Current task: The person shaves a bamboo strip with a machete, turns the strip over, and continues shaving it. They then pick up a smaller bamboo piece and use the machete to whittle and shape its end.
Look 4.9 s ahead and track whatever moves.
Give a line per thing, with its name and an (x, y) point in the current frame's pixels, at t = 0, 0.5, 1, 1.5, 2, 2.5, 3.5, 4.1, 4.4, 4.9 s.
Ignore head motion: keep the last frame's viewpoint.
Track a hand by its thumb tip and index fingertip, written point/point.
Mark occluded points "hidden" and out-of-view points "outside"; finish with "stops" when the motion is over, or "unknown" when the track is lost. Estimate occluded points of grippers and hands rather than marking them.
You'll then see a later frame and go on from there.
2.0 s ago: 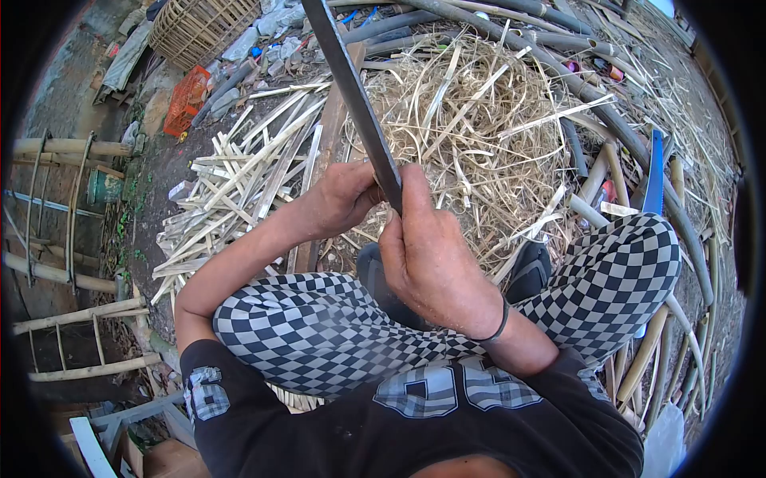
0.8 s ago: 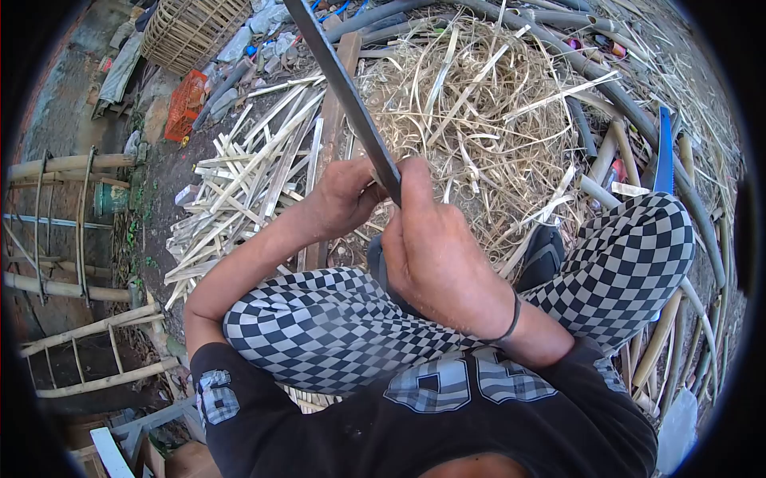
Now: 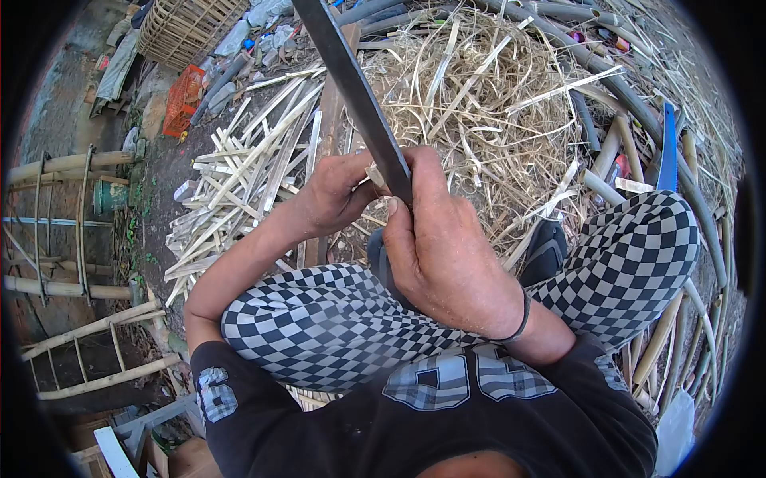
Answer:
long dark machete: (361, 103) (359, 104) (345, 102) (356, 100) (346, 99) (340, 100) (330, 98) (321, 101) (315, 105) (305, 127)
pale bamboo strip: (376, 177) (371, 173) (376, 182) (376, 179) (373, 179) (374, 181) (369, 177) (361, 176) (357, 181) (358, 189)
left hand: (379, 185)/(401, 158) (379, 181)/(400, 156) (380, 187)/(402, 165) (378, 185)/(398, 163) (379, 189)/(398, 167) (383, 192)/(396, 172) (381, 185)/(389, 169) (385, 180)/(383, 172) (385, 183)/(380, 180) (384, 194)/(382, 183)
right hand: (397, 211)/(399, 163) (396, 211)/(403, 168) (402, 217)/(410, 178) (402, 212)/(407, 177) (401, 212)/(406, 175) (398, 214)/(404, 176) (395, 211)/(397, 173) (393, 214)/(392, 171) (394, 218)/(389, 170) (396, 231)/(393, 202)

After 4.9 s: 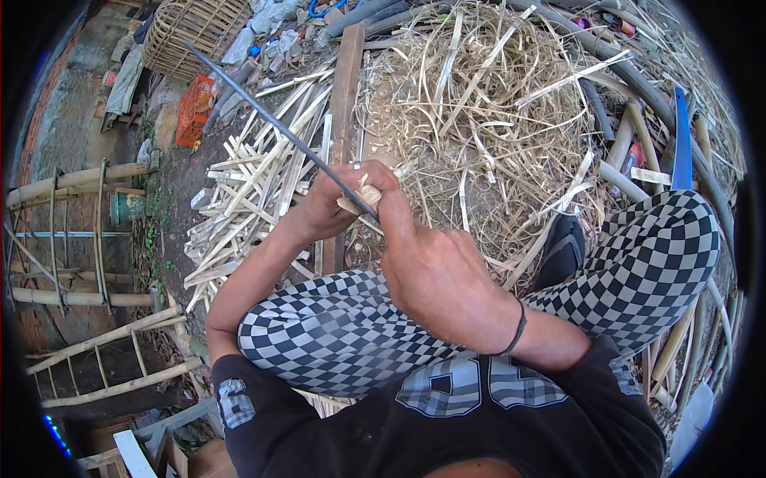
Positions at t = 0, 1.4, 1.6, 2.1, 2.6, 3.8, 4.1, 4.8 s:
long dark machete: (299, 143) (283, 182) (301, 171) (342, 165) (344, 176) (322, 208) (299, 249) (321, 238)
pale bamboo strip: (361, 200) (363, 222) (370, 228) (393, 239) (398, 245) (403, 238) (384, 244) (397, 248)
left hand: (388, 204)/(386, 193) (386, 228)/(388, 208) (389, 239)/(385, 216) (393, 248)/(402, 222) (396, 252)/(400, 227) (400, 204)/(405, 186) (391, 210)/(385, 208) (390, 213)/(382, 209)
right hand: (399, 244)/(394, 215) (396, 252)/(390, 226) (391, 248)/(391, 222) (402, 249)/(405, 231) (403, 254)/(406, 233) (387, 268)/(388, 254) (374, 284)/(365, 270) (390, 290)/(382, 281)

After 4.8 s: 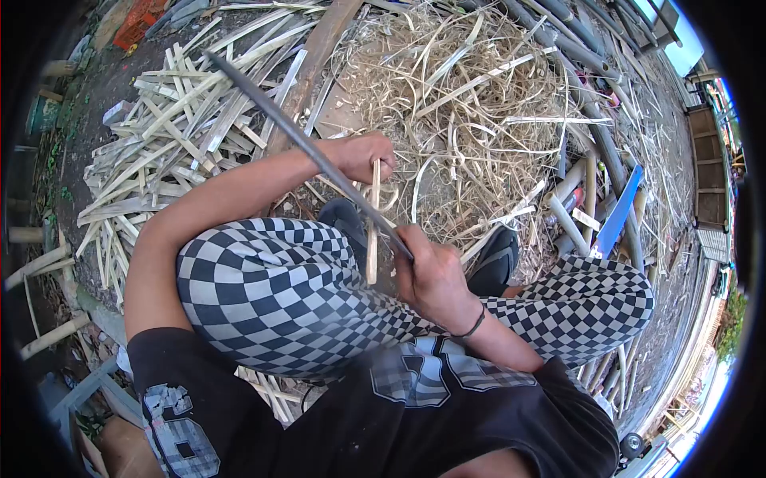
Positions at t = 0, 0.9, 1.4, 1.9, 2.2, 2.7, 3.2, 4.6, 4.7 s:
long dark machete: (326, 167) (328, 165) (365, 145) (365, 137) (365, 135) (311, 167) (327, 159) (340, 151) (343, 148)
pale bamboo strip: (375, 210) (372, 221) (373, 224) (370, 217) (363, 213) (334, 228) (330, 245) (334, 240) (336, 235)
left hand: (380, 170)/(371, 163) (382, 175)/(371, 168) (381, 172)/(371, 166) (389, 172)/(376, 166) (389, 172)/(379, 166) (392, 158)/(366, 159) (374, 170)/(356, 162) (373, 170)/(377, 159) (366, 165)/(376, 142)
right hand: (399, 249)/(397, 236) (394, 231)/(395, 221) (395, 206)/(400, 204) (392, 196)/(397, 192) (392, 191)/(396, 186) (371, 215)/(376, 206) (372, 211)/(377, 202) (377, 199)/(381, 194) (377, 198)/(380, 194)

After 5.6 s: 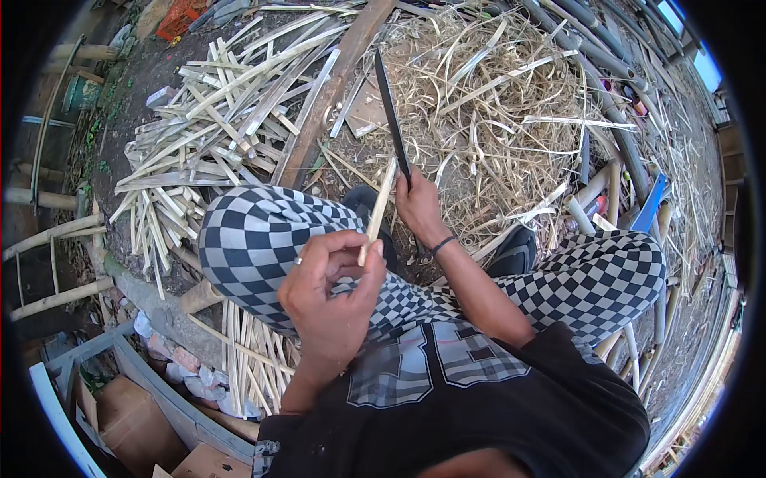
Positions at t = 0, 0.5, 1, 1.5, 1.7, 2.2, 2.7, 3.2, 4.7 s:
long dark machete: (395, 129) (379, 124) (386, 127) (387, 125) (410, 149) (409, 133) (393, 99) (297, 167) (327, 141)
pale bamboo strip: (381, 206) (376, 188) (368, 181) (375, 187) (379, 178) (379, 171) (366, 167) stops
left hand: (370, 247)/(358, 238) (379, 219)/(360, 228) (365, 219)/(348, 235) (370, 222)/(350, 239) (367, 221)/(347, 237) (369, 215)/(355, 205) (343, 202)/(330, 184) (337, 205)/(326, 193) (311, 209)/(306, 227)
right hand: (401, 172)/(403, 170) (396, 174)/(399, 172) (396, 169)/(400, 168) (400, 169)/(405, 168) (411, 178)/(415, 179) (408, 167)/(411, 173) (408, 157)/(409, 165) (390, 236)/(397, 226) (370, 203)/(375, 198)

